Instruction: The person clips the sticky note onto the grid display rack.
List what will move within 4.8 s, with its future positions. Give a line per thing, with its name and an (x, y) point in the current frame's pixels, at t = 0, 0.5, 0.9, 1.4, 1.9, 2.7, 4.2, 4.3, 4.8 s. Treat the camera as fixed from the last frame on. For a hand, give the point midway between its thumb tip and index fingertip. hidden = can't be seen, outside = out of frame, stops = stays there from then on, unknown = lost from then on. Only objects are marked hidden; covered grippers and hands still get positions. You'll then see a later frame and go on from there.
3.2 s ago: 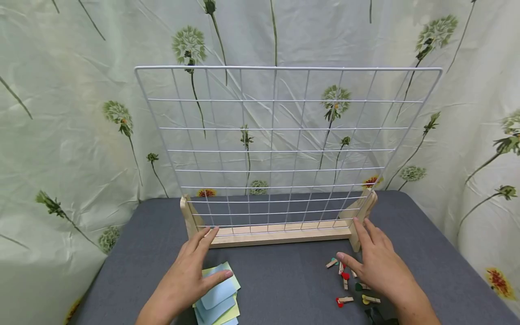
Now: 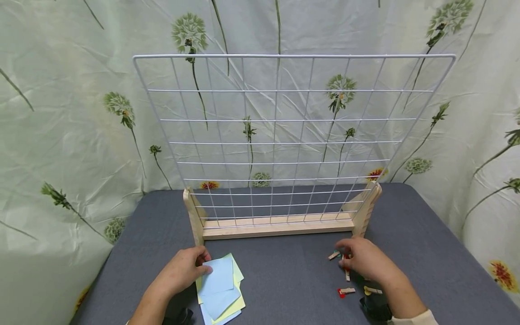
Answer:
blue sticky note: (218, 275) (218, 272) (217, 271) (220, 265) (222, 255) (219, 246) (215, 234) (214, 233) (221, 227)
wooden clip with green decoration: (334, 255) (333, 255) (334, 255) (333, 256) (330, 251) (324, 245) (287, 232) (284, 231) (272, 225)
left hand: (206, 269) (206, 266) (206, 264) (209, 260) (209, 251) (206, 244) (201, 228) (202, 228) (209, 222)
right hand: (336, 259) (335, 261) (334, 260) (334, 263) (332, 257) (325, 247) (288, 232) (286, 232) (274, 228)

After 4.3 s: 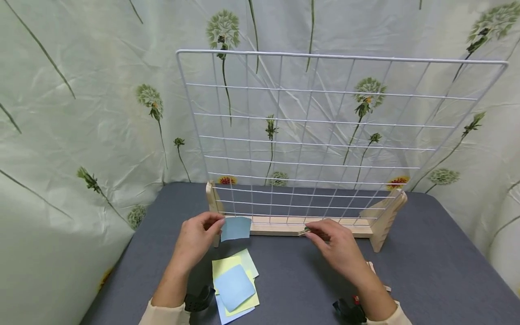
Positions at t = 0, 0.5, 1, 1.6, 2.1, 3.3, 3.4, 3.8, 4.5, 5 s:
blue sticky note: (236, 228) (243, 223) (243, 221) (242, 216) (241, 214) stops
wooden clip with green decoration: (304, 232) (293, 225) (278, 217) (265, 212) (252, 205) (243, 204) (243, 204) (243, 203) (242, 203) hidden
left hand: (222, 222) (228, 217) (229, 214) (228, 209) stops
right hand: (305, 232) (294, 228) (279, 219) (266, 213) (249, 206) (237, 205) stops

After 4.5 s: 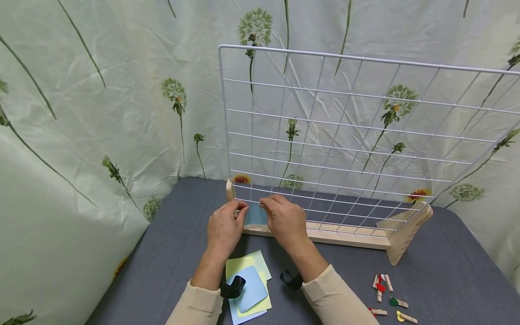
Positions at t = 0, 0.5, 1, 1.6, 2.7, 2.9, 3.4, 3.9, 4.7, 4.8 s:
left hand: (245, 208) (245, 208) (245, 206) (244, 207) (246, 211) (250, 214) (259, 224) (266, 247) (242, 283) (240, 283)
right hand: (258, 203) (257, 203) (257, 203) (261, 204) (312, 228) (322, 230) (349, 240) (368, 255) (393, 270) (392, 271)

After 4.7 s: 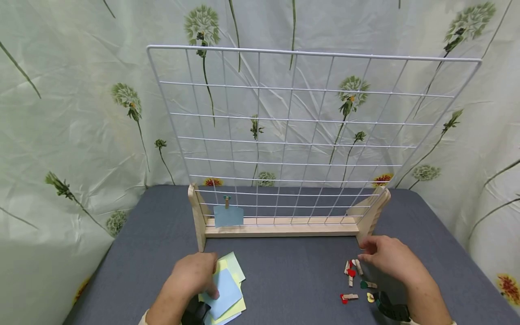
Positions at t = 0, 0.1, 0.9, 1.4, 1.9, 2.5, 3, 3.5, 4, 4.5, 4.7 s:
curled blue sticky note: (224, 293) (224, 293) (228, 297) (229, 297) (228, 296) (229, 295) (239, 285) (233, 285) (235, 268) (233, 262) (234, 257)
wooden clip with pale decoration: (358, 266) (358, 266) (358, 266) (356, 264) (356, 265) (356, 265) (356, 263) (354, 260) (353, 256) (347, 246) (345, 243)
yellow sticky note: (235, 308) (235, 308) (237, 311) (238, 312) (237, 311) (236, 314) (246, 297) (239, 303) (236, 295) stops
left hand: (212, 288) (210, 289) (209, 295) (208, 286) (208, 285) (210, 284) (218, 281) (220, 275) (223, 259) (224, 256) (224, 255)
right hand: (359, 256) (359, 257) (360, 262) (356, 267) (356, 269) (356, 269) (355, 267) (354, 264) (352, 260) (344, 252) (342, 248)

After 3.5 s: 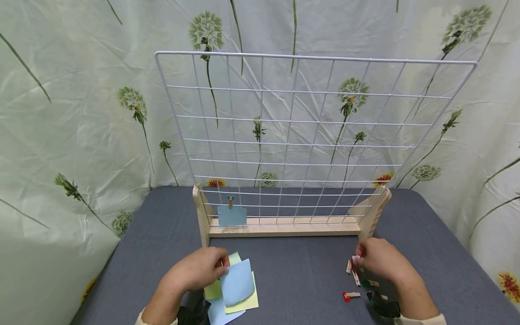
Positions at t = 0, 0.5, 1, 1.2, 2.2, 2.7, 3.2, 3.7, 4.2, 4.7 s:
curled blue sticky note: (237, 283) (239, 266) (237, 261) (238, 255) (245, 241) (247, 240) (248, 239) (250, 239) (255, 236) (259, 228)
wooden clip with pale decoration: (356, 258) (355, 254) (349, 245) (346, 242) (332, 240) (329, 237) (318, 236) (312, 235) (300, 230) (289, 223)
left hand: (224, 273) (227, 258) (228, 254) (228, 253) (231, 242) (235, 238) (236, 235) (240, 232) (245, 229) (250, 222)
right hand: (356, 262) (354, 258) (346, 250) (343, 246) (331, 241) (328, 239) (319, 238) (313, 235) (299, 233) (288, 225)

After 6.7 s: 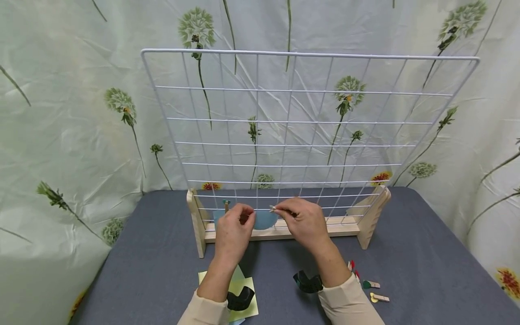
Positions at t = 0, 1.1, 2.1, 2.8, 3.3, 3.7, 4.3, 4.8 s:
left hand: (251, 214) (251, 214) (251, 217) (253, 240) (253, 273) (246, 294) (239, 292) (239, 295)
right hand: (272, 211) (266, 213) (272, 211) (291, 211) (318, 216) (327, 226) (344, 251) (349, 267)

